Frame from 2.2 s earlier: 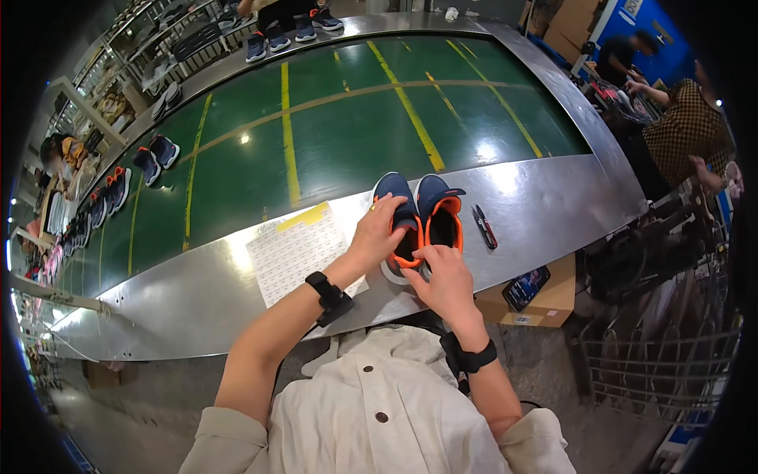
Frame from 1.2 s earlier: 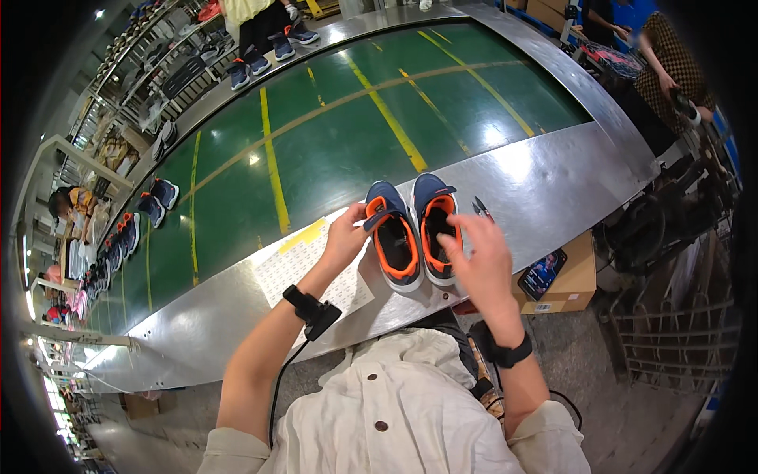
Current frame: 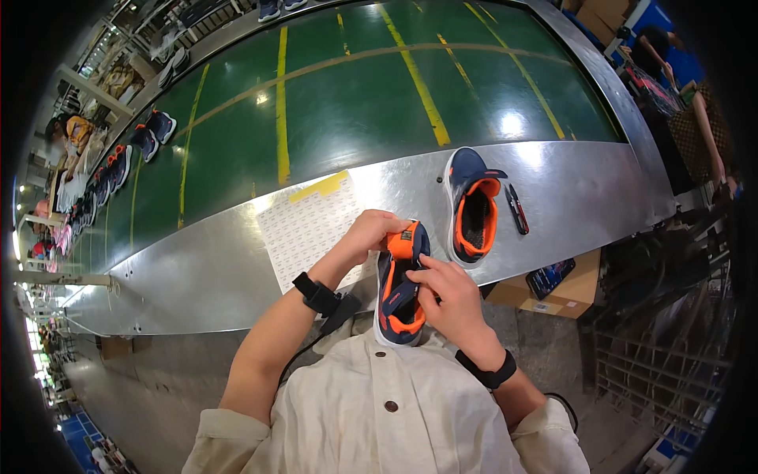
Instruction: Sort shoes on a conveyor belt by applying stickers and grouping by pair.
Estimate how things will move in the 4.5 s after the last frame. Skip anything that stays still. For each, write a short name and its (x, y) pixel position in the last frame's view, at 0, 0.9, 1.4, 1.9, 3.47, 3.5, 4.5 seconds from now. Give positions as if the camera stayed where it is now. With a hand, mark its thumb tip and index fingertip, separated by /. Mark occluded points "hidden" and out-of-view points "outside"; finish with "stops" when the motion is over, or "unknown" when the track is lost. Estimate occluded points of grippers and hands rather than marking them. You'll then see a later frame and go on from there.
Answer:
navy and orange sneaker (left foot): (402, 284) (417, 279) (438, 292) (458, 296) (484, 282) (485, 282) (488, 172)
navy and orange sneaker (right foot): (473, 207) (473, 207) (473, 207) (473, 207) (473, 207) (473, 207) (526, 199)
red and black thread snips: (516, 209) (564, 205) (468, 257) (483, 272) (523, 249) (522, 249) (545, 198)
left hand: (407, 222)/(404, 231) (437, 219)/(434, 198) (476, 237)/(470, 200) (505, 234)/(493, 205) (521, 222)/(503, 187) (521, 222)/(503, 187) (520, 186)/(513, 153)
right hand: (423, 286)/(416, 275) (565, 205)/(555, 196) (487, 270)/(481, 239) (495, 280)/(499, 253) (520, 263)/(524, 241) (520, 262)/(524, 243) (516, 201)/(530, 186)

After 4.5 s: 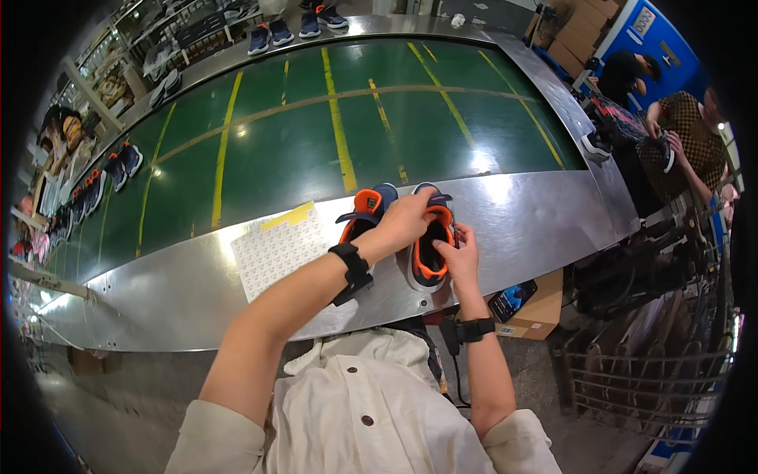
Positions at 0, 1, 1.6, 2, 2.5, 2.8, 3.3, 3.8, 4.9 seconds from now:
navy and orange sneaker (right foot): (431, 241) (440, 253) (454, 253) (461, 255) (429, 229) stops
red and black thread snips: (456, 237) (456, 263) (448, 250) (450, 242) (492, 222) stops
white and yellow sticker sheet: (282, 249) (282, 249) (282, 249) (282, 249) (282, 249) (308, 262) (298, 285) (313, 287) (307, 270)
left hand: (437, 226)/(432, 192) (432, 223)/(420, 226) (425, 222)/(416, 225) (427, 215)/(418, 215) (296, 196)/(291, 179) (265, 240)/(258, 237) (285, 231)/(283, 231) (295, 225)/(294, 226) (268, 221)/(265, 220)
right hand: (437, 240)/(455, 224) (432, 272)/(446, 261) (441, 249)/(445, 246) (447, 239)/(450, 237) (499, 233)/(502, 220) (404, 245)/(393, 236) (312, 232)/(301, 219) (330, 226)/(321, 214) (385, 223)/(388, 227)

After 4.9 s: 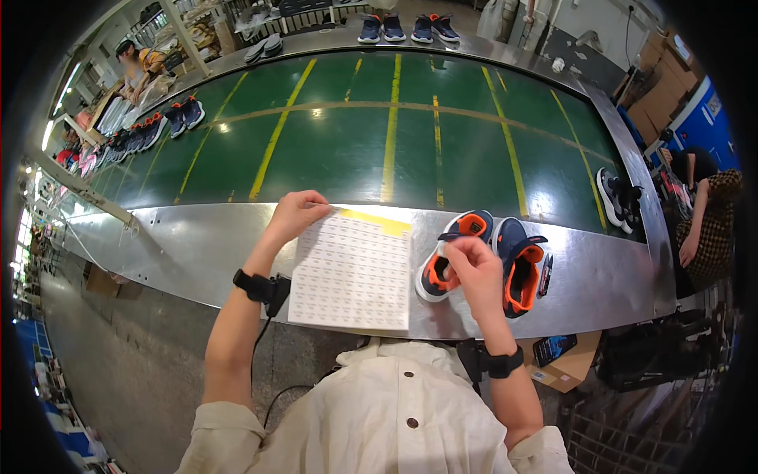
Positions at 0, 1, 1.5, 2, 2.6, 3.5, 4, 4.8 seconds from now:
navy and orange sneaker (left foot): (456, 246) (461, 250) (460, 251) (458, 250) (455, 248) (461, 244) (481, 134) (522, 86)
navy and orange sneaker (right foot): (519, 267) (519, 267) (519, 267) (519, 267) (519, 267) (521, 259) (516, 141) (545, 100)
black sneaker with white sole (left foot): (611, 197) (611, 197) (611, 197) (611, 197) (611, 197) (611, 197) (611, 197) (593, 200)
left hand: (328, 209)/(325, 206) (455, 278)/(445, 273) (454, 276)/(442, 275) (451, 276)/(441, 271) (453, 275)/(442, 271) (495, 264)/(493, 263) (526, 115)/(519, 114) (608, 243)/(607, 235)
right hand: (447, 246)/(449, 251) (472, 274)/(476, 273) (470, 283)/(472, 282) (462, 278)/(467, 281) (458, 279)/(464, 278) (538, 300)/(546, 287) (535, 310)/(539, 300) (540, 309)/(543, 301)

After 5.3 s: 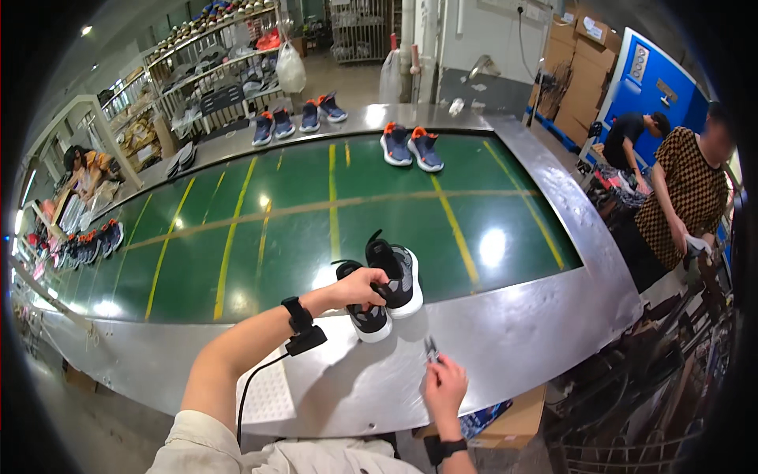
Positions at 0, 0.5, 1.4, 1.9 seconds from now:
black sneaker with white sole (left foot): (365, 306) (329, 363) (342, 370) (339, 375)
black sneaker with white sole (right foot): (396, 275) (384, 365) (384, 365) (390, 375)
left hand: (384, 303)/(386, 291) (350, 395)/(356, 385) (353, 325)/(349, 314) (402, 360)/(409, 320)
right hand: (431, 372)/(431, 369) (448, 362)/(447, 357) (342, 415)/(353, 406) (405, 368)/(429, 348)

